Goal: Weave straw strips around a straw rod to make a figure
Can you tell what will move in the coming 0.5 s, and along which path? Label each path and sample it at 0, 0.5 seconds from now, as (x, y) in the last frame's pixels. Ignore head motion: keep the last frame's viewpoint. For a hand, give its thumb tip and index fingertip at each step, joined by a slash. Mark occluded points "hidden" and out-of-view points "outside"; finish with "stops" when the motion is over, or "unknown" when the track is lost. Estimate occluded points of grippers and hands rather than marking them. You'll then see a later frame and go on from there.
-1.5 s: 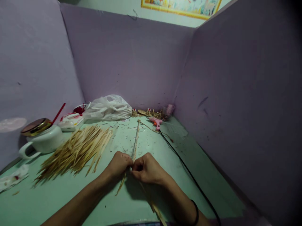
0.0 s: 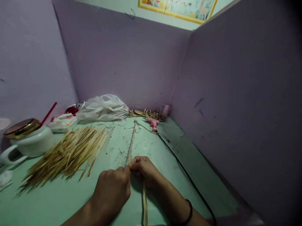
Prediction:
left hand: (127, 174)/(126, 178) (129, 163)/(127, 170)

